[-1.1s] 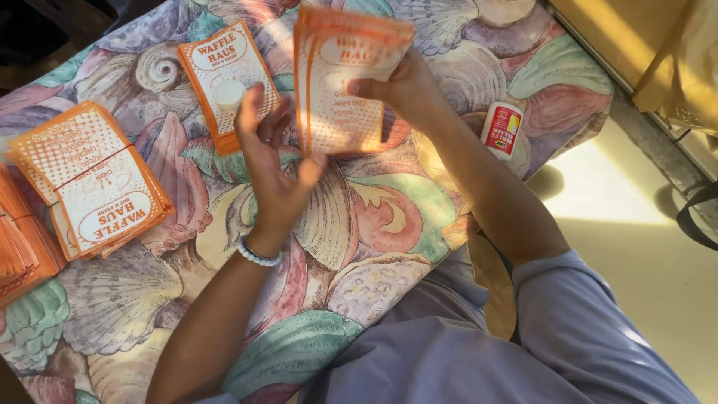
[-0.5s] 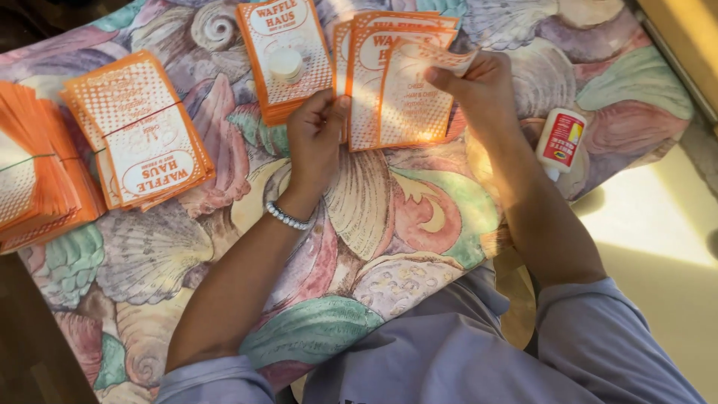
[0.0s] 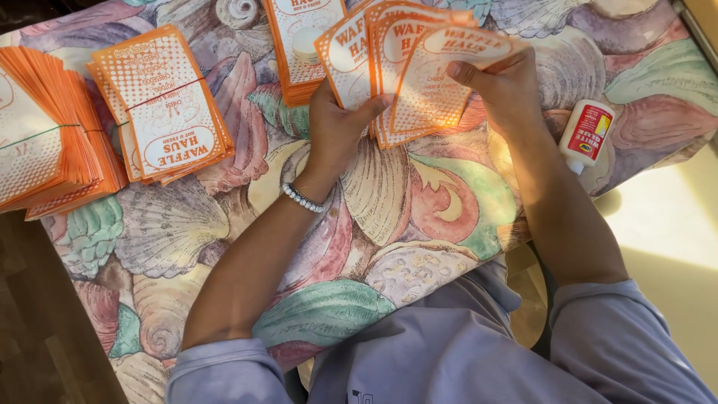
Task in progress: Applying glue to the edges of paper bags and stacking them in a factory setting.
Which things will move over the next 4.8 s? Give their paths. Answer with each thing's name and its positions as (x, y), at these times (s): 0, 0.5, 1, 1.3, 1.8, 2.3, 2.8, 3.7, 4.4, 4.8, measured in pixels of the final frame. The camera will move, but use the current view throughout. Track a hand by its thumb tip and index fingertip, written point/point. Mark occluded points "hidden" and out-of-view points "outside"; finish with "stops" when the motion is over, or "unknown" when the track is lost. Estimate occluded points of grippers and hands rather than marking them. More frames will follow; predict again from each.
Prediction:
small stack of orange and white paper bags: (413, 70) (416, 73) (421, 80) (422, 87) (410, 135) (406, 82) (473, 84) (489, 78) stops
single orange and white paper bag: hidden hidden hidden hidden hidden hidden hidden (494, 131) (472, 158) (478, 152)
left hand: (391, 97)/(373, 83) (385, 90)/(369, 81) (384, 95)/(369, 112) (399, 105)/(395, 92) (391, 108)/(391, 102) (403, 100)/(395, 84) (471, 161)/(477, 117) (461, 117)/(477, 96) (470, 140)/(454, 106) (466, 125)/(444, 117)
right hand: (446, 69)/(453, 47) (457, 64)/(474, 38) (436, 80)/(440, 46) (416, 106)/(419, 93) (419, 89)/(412, 65) (429, 118)/(431, 66) (501, 104)/(514, 64) (533, 115)/(540, 112) (506, 149)/(528, 146) (524, 145)/(538, 128)

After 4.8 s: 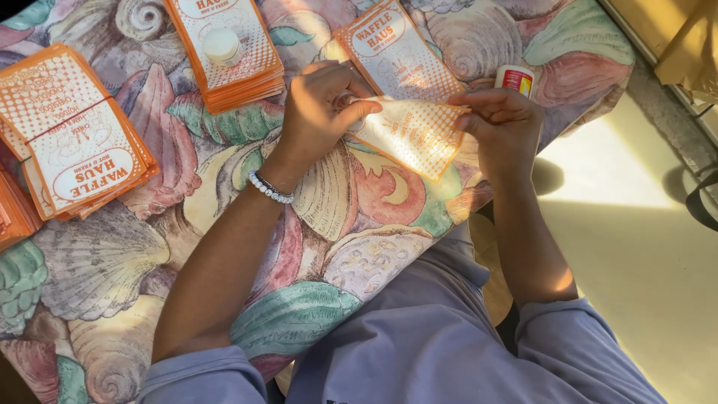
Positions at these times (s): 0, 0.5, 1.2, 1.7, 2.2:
single orange and white paper bag: (406, 132) (410, 100) (406, 128) stops
white glue bottle with red label: (514, 84) (514, 84) (513, 100) (517, 106) (588, 218)
left hand: (385, 106)/(364, 102) (351, 123)/(352, 106) (409, 193)/(422, 142) (389, 202)/(423, 149) (382, 207)/(421, 157)
right hand: (450, 119)/(460, 100) (477, 93)/(489, 92) (504, 89)/(504, 88) (508, 118)/(513, 99) (539, 177)/(578, 171)

